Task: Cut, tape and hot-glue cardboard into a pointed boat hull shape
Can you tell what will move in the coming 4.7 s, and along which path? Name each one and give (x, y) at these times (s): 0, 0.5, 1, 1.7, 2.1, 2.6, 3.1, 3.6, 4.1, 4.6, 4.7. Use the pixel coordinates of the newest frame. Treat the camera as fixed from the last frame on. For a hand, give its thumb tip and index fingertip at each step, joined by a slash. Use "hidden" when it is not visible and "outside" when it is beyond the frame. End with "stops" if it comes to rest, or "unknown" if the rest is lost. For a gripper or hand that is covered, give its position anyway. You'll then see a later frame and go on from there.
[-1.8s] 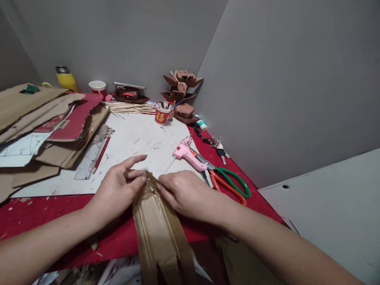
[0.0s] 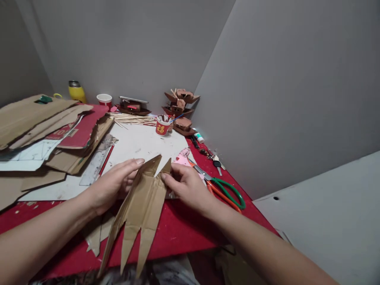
pointed cardboard hull piece: (141, 207) (138, 210) (135, 221) (137, 223) (146, 207) (151, 220) (150, 227) (143, 217) (138, 221) (104, 228) (99, 229)
pink hot glue gun: (183, 159) (183, 159) (183, 159) (183, 159) (183, 159) (183, 159) (183, 159) (183, 159) (193, 158) (234, 153) (254, 156)
left hand: (147, 163)/(151, 162) (155, 178)/(168, 197) (161, 182)/(166, 205) (153, 180)/(162, 203) (155, 174)/(160, 174) (153, 180)/(156, 174) (156, 182)/(157, 180) (153, 174)/(150, 171) (152, 173)/(146, 172) (146, 173)/(141, 178) (145, 175)/(139, 179)
right hand: (162, 176)/(161, 181) (159, 177)/(162, 180) (159, 184)/(161, 187) (159, 190)/(154, 192) (163, 176)/(167, 188) (159, 180)/(163, 192) (157, 183)/(157, 193) (184, 168)/(191, 166) (195, 162)/(195, 159) (199, 171)/(185, 175) (200, 179)/(180, 173)

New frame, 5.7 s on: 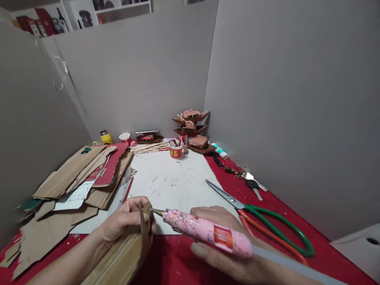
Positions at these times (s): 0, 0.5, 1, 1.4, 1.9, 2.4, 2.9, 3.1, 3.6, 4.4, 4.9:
pointed cardboard hull piece: (123, 257) (122, 257) (124, 256) (126, 255) (127, 254) (125, 255) (121, 266) (120, 268) (120, 278) stops
pink hot glue gun: (205, 230) (205, 232) (206, 235) (206, 237) (206, 239) (205, 242) (197, 249) (191, 248) (186, 251) (191, 250) (190, 245)
left hand: (149, 216)/(147, 214) (149, 216)/(146, 215) (148, 214)/(148, 213) (148, 214)/(148, 212) (148, 212)/(147, 212) (148, 211)/(148, 211) (150, 222)/(148, 218) (150, 227)/(151, 223) (151, 234)/(154, 232) (152, 233)/(153, 231) (150, 230)/(151, 229)
right hand: (189, 243)/(188, 243) (190, 247)/(191, 246) (192, 250)/(194, 250) (192, 252)/(204, 254) (191, 254)/(205, 255) (192, 258)/(208, 259) (193, 268)/(205, 265) (193, 268)/(206, 265) (192, 271)/(213, 260) (194, 269)/(212, 262) (192, 266)/(199, 265)

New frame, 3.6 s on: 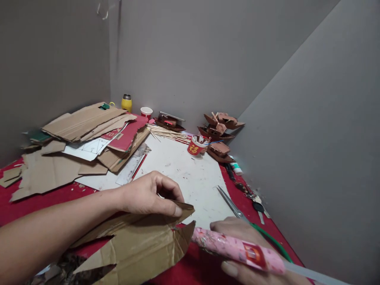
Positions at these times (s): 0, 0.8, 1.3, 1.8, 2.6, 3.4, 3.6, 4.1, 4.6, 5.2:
pointed cardboard hull piece: (140, 244) (139, 244) (137, 243) (139, 236) (160, 228) (165, 238) (166, 238) (162, 238) (160, 235) (165, 241)
pink hot glue gun: (236, 249) (237, 249) (244, 246) (240, 233) (220, 190) stops
left hand: (182, 215)/(184, 214) (184, 215)/(184, 213) (183, 211)/(182, 210) (179, 197)/(178, 197) (177, 183)/(175, 184) (182, 193)/(180, 194) (183, 193)/(181, 194) (180, 193)/(178, 194) stops
right hand: (224, 266)/(233, 259) (225, 264)/(231, 260) (232, 264)/(218, 258) (222, 240)/(203, 226) (192, 197)/(191, 198) (185, 195)/(193, 211) (186, 195)/(192, 211) (183, 195)/(190, 210) (180, 194)/(184, 208) (182, 197)/(187, 210)

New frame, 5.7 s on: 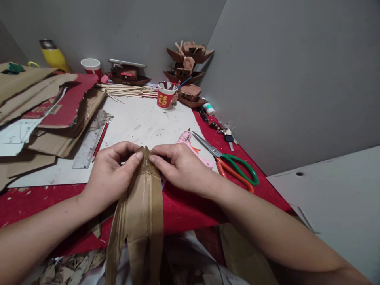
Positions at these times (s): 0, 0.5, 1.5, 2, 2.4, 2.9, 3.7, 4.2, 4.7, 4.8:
pointed cardboard hull piece: (140, 211) (140, 211) (148, 221) (148, 214) (144, 196) (143, 199) stops
left hand: (146, 154)/(146, 156) (146, 154)/(145, 156) (150, 165)/(154, 165) (146, 155)/(149, 158) (146, 149)/(143, 137) (151, 163)/(150, 171) (150, 164)/(149, 172) (146, 162)/(149, 161) (152, 162)/(152, 159) (151, 162)/(153, 159)
right hand: (151, 158)/(160, 170) (151, 158)/(160, 170) (153, 166)/(157, 177) (152, 167)/(162, 177) (156, 158)/(167, 169) (156, 161)/(168, 171) (153, 163)/(155, 174) (153, 164)/(154, 174) (151, 165)/(148, 170) (152, 165)/(147, 169)

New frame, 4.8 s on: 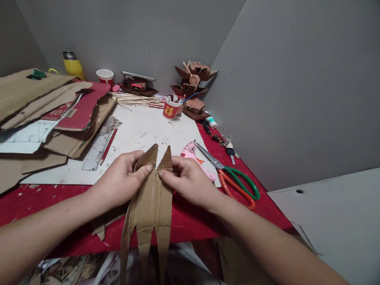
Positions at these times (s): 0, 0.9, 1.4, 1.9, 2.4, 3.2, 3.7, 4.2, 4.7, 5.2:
pointed cardboard hull piece: (149, 204) (152, 203) (154, 205) (152, 207) (152, 208) (154, 210) (152, 210) (151, 210) (149, 214) (151, 215)
left hand: (160, 169)/(161, 166) (157, 167)/(158, 162) (162, 171)/(161, 163) (158, 169)/(162, 173) (160, 169)/(161, 176) (162, 172)/(162, 176) (163, 171)/(161, 177) (160, 168)/(160, 176) (162, 169)/(164, 178) (166, 173)/(170, 177)
right hand: (159, 172)/(155, 175) (164, 170)/(166, 182) (160, 170)/(163, 181) (160, 172)/(166, 184) (160, 167)/(169, 180) (160, 170)/(169, 182) (159, 170)/(169, 182) (158, 170)/(162, 181) (159, 174)/(166, 177) (164, 164)/(170, 179)

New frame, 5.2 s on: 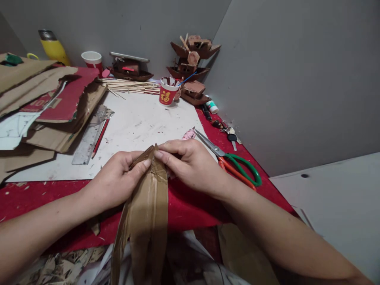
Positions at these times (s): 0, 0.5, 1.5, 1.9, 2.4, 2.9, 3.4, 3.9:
pointed cardboard hull piece: (144, 209) (145, 211) (145, 214) (142, 213) (140, 217) (141, 216) (141, 218) (138, 215)
pink hot glue gun: (189, 136) (189, 136) (189, 136) (189, 136) (189, 136) (189, 136) (189, 136) (186, 147)
left hand: (159, 164)/(164, 168) (163, 168)/(168, 175) (156, 157)/(154, 148) (159, 173)/(160, 176) (158, 174)/(163, 170) (161, 168)/(167, 157) (157, 168)/(169, 153) (156, 160)/(157, 160)
right hand: (157, 155)/(165, 171) (155, 158)/(156, 162) (155, 157)/(155, 163) (155, 156)/(152, 161) (154, 158)/(151, 162) (151, 158)/(149, 164) (154, 161)/(151, 169) (184, 154)/(180, 141)

